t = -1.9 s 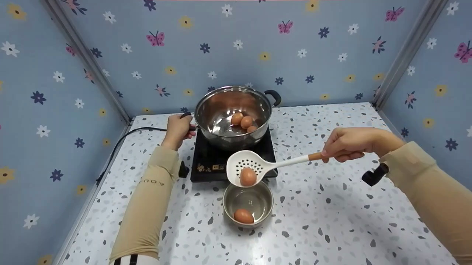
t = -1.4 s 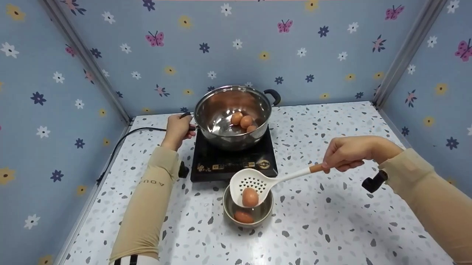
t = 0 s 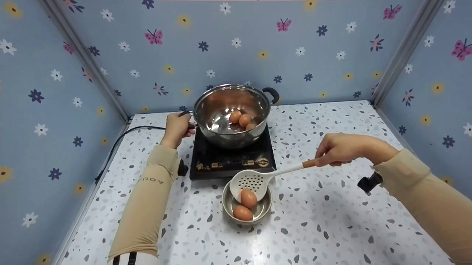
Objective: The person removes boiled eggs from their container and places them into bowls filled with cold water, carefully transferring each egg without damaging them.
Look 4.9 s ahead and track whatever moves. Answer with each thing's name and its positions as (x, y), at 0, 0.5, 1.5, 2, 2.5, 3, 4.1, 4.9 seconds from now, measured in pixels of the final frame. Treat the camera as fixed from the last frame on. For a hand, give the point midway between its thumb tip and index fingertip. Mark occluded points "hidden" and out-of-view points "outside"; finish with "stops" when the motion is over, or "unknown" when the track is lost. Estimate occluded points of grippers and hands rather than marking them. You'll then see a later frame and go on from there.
white slotted spoon with wooden handle: (271, 174) (272, 173) (263, 144) (259, 126) (255, 110) (257, 99) (262, 96) (254, 98)
brown egg: (249, 198) (250, 201) (259, 199) stops
right hand: (312, 164) (309, 162) (311, 141) (307, 129) (299, 118) (292, 109) (288, 104) (276, 107)

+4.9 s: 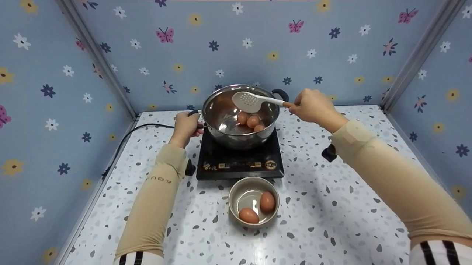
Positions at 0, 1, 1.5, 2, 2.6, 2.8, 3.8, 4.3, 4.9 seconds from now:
white slotted spoon with wooden handle: (264, 99) (255, 107) (255, 116) (258, 123) (257, 121) (255, 121) (250, 127) (250, 129) (248, 125)
brown egg: (259, 128) (259, 128) (258, 129) hidden hidden hidden hidden hidden (231, 127)
brown egg: (243, 118) (236, 125) (232, 132) (228, 132) (220, 129) (219, 128) (217, 126) (218, 128) (221, 122)
brown egg: (253, 121) (253, 124) (255, 124) (259, 129) (255, 126) stops
right hand: (286, 109) (278, 112) (278, 114) (282, 116) (281, 116) (278, 117) (269, 123) (277, 118) (269, 121)

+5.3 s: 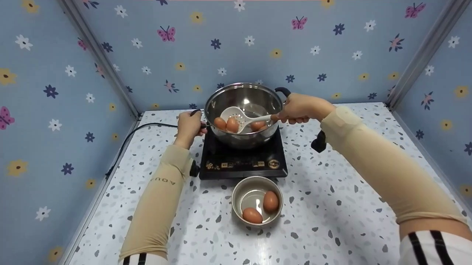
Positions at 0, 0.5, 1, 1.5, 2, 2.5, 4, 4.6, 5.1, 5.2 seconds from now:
white slotted spoon with wooden handle: (250, 120) (255, 121) (253, 119) (256, 118) (261, 116) (268, 116) (276, 142) (280, 159) (283, 176) (283, 177)
brown egg: (232, 124) (231, 123) (227, 118) (229, 117) (232, 114) (239, 114) (245, 144) (250, 166) (254, 187) (254, 187)
brown egg: (220, 123) hidden hidden hidden (227, 130) hidden hidden hidden hidden hidden
right hand: (274, 118) (278, 117) (281, 118) (287, 117) (295, 117) (305, 119) (326, 141) (330, 155) (329, 168) (329, 169)

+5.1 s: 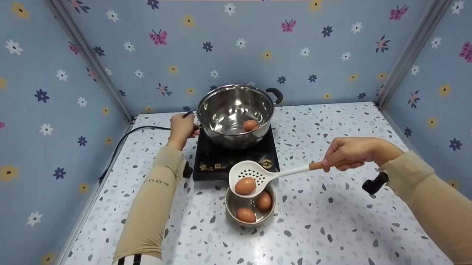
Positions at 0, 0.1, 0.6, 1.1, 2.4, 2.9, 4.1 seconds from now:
white slotted spoon with wooden handle: (275, 175) (275, 176) (274, 176) (271, 174) (268, 159) (263, 135) (258, 108)
brown egg: (246, 185) (246, 186) (247, 189) (248, 194) (240, 196) stops
right hand: (320, 166) (319, 167) (317, 170) (313, 169) (313, 155) (312, 136) (288, 113)

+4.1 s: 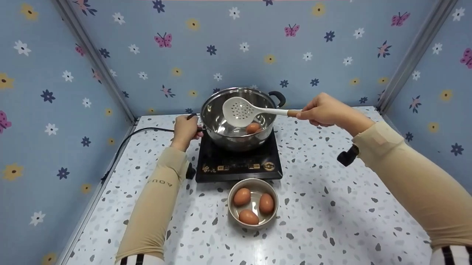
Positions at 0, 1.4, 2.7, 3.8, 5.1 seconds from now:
white slotted spoon with wooden handle: (262, 110) (247, 125) (243, 128) (253, 123) (267, 143)
brown egg: hidden hidden (217, 126) (228, 119) (239, 140)
right hand: (291, 116) (272, 126) (271, 125) (287, 124) (313, 142)

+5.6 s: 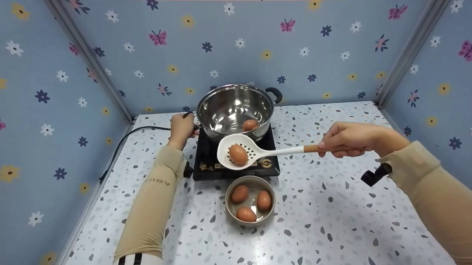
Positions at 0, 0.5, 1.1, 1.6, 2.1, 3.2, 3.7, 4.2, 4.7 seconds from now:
white slotted spoon with wooden handle: (265, 153) (271, 170) (276, 175) (276, 175) (272, 167) (268, 115) (273, 104) (271, 100) (268, 101)
brown egg: (238, 155) (245, 177) (248, 189) (247, 197) (250, 200) stops
right hand: (315, 149) (318, 161) (320, 166) (319, 167) (316, 161) (311, 128) (309, 115) (300, 106) (293, 105)

